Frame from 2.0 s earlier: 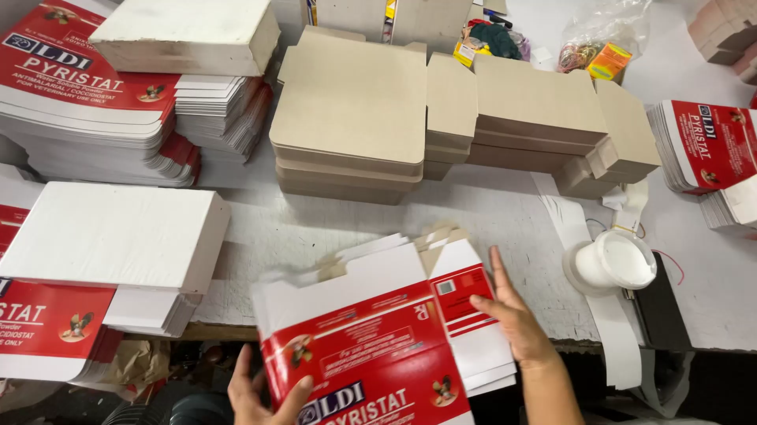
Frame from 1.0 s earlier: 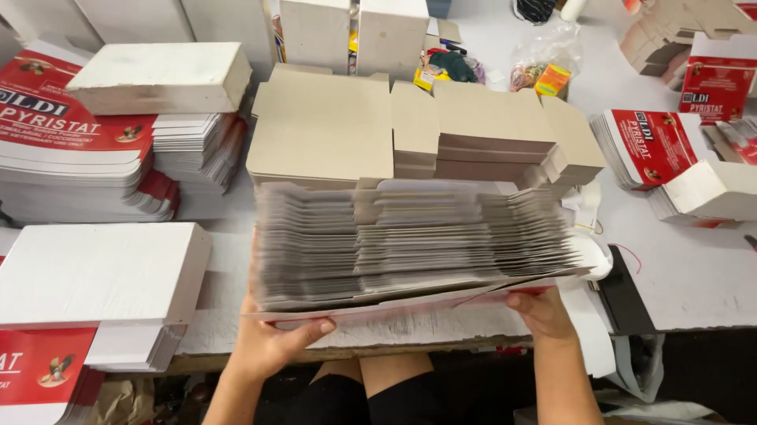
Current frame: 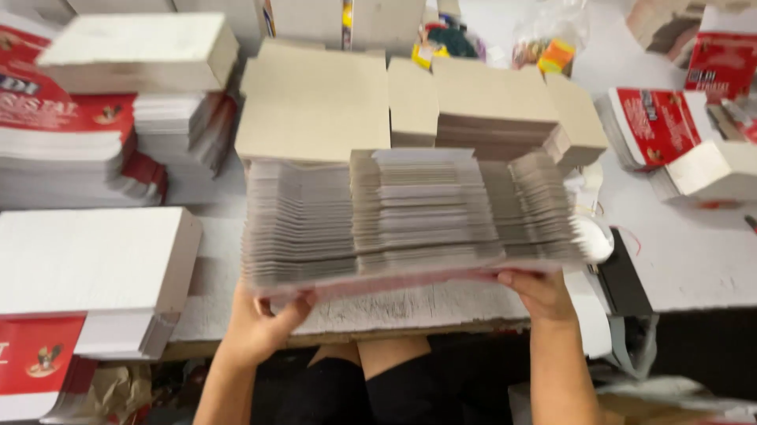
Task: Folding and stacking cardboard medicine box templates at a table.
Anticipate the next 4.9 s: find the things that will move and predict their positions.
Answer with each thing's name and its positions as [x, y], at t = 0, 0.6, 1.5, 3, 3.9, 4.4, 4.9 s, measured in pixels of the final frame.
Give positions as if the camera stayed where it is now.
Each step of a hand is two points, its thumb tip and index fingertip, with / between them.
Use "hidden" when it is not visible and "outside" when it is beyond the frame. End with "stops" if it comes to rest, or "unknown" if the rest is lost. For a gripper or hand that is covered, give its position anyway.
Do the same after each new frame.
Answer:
stack of folded red and white medicine cartons: [408, 224] [409, 248] [367, 333] [363, 302] hidden hidden hidden
white rectangular block: [89, 262] [89, 262] [89, 262] [89, 262] [89, 262] [89, 262] [253, 186]
left hand: [309, 296]/[298, 263] [306, 307]/[261, 252] [276, 331]/[271, 320] [321, 352]/[308, 340] unknown
right hand: [505, 277]/[511, 230] [501, 281]/[506, 256] [447, 281]/[451, 233] [441, 281]/[459, 245] [252, 255]/[258, 195] [83, 294]/[11, 177] [257, 237]/[289, 107]

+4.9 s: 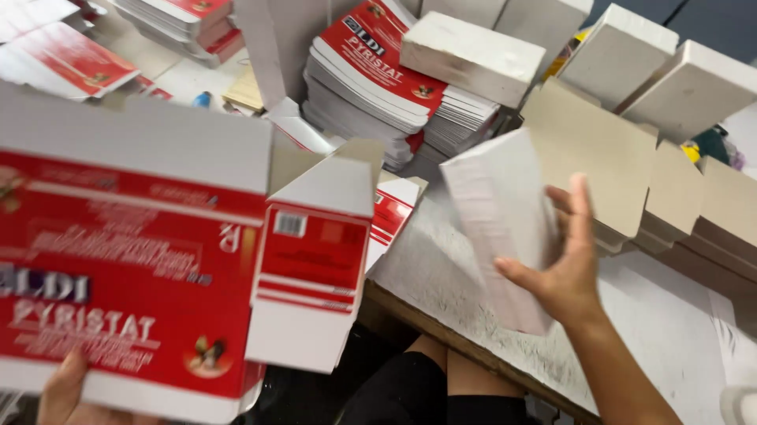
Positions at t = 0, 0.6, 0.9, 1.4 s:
stack of folded red and white medicine cartons: hidden [283, 204] [260, 205] [257, 212]
white rectangular block: [503, 224] [533, 232] [401, 166] [348, 180]
right hand: [494, 268]/[581, 180] [534, 304]/[638, 197] [411, 255]/[479, 114] [334, 234]/[345, 132]

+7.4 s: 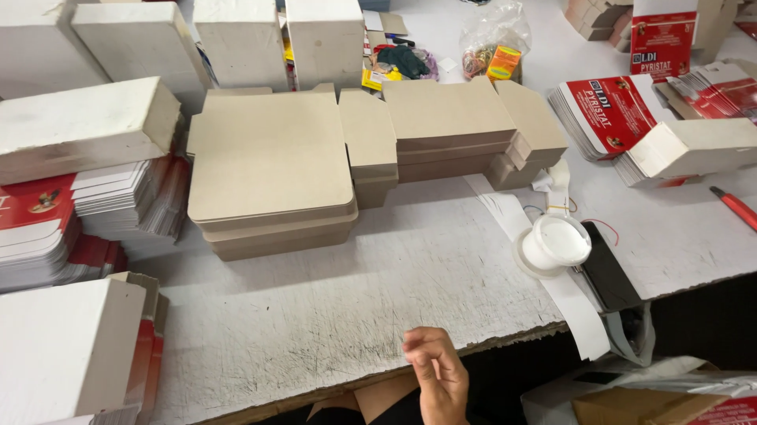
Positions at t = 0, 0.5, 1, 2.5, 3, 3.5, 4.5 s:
single red and white medicine carton template: [361, 130] [361, 130] [361, 130] [285, 352] [363, 346] stops
right hand: [417, 352]/[408, 361] [433, 325]/[430, 347] [375, 177]/[358, 134] [416, 322]/[433, 271] [439, 320]/[459, 271] [417, 314]/[431, 266] [412, 324]/[436, 267]

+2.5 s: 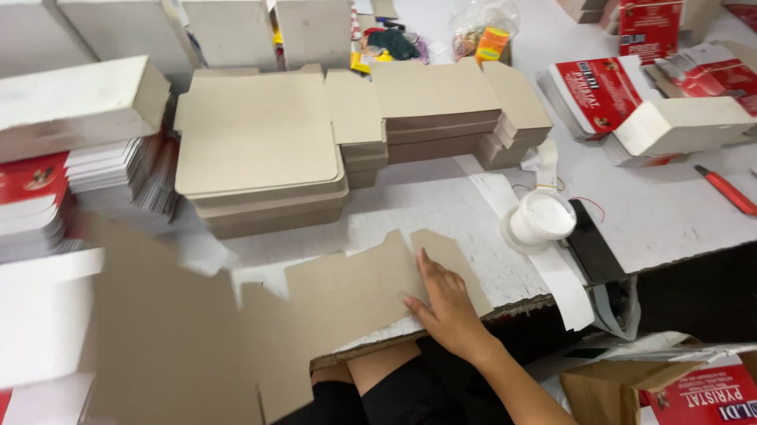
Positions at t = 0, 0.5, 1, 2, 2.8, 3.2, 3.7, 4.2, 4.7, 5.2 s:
single red and white medicine carton template: [278, 331] [354, 325] [355, 321] [358, 321] [354, 329] [353, 328] [352, 331] [354, 325] stops
left hand: [229, 415]/[224, 378] [328, 340]/[316, 301] [326, 329]/[318, 291] outside/[338, 343] [351, 421]/[341, 351] [355, 418]/[341, 350] [354, 420]/[342, 347] [358, 413]/[348, 343] stops
right hand: [405, 300]/[422, 251] [428, 299]/[447, 251] [407, 293]/[420, 247] [401, 303]/[425, 247] [522, 234]/[543, 215] [526, 237]/[541, 218] [548, 244]/[539, 230] [406, 282]/[396, 270] [408, 286]/[395, 276] [460, 293]/[455, 268]

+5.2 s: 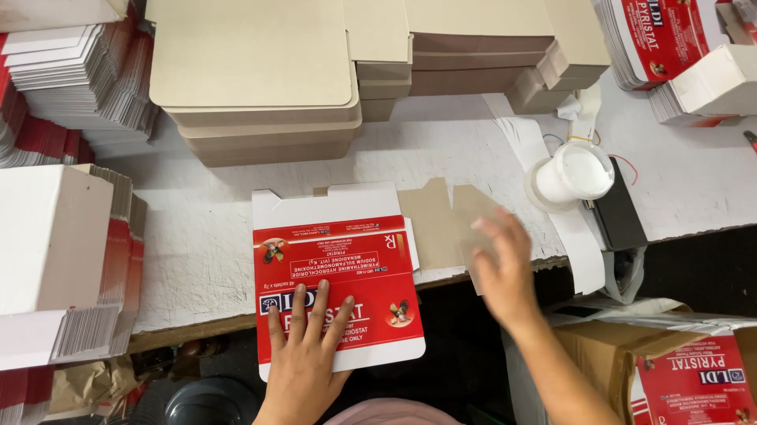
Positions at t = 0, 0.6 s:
right hand: [480, 251]/[479, 224] [430, 260]/[440, 219]

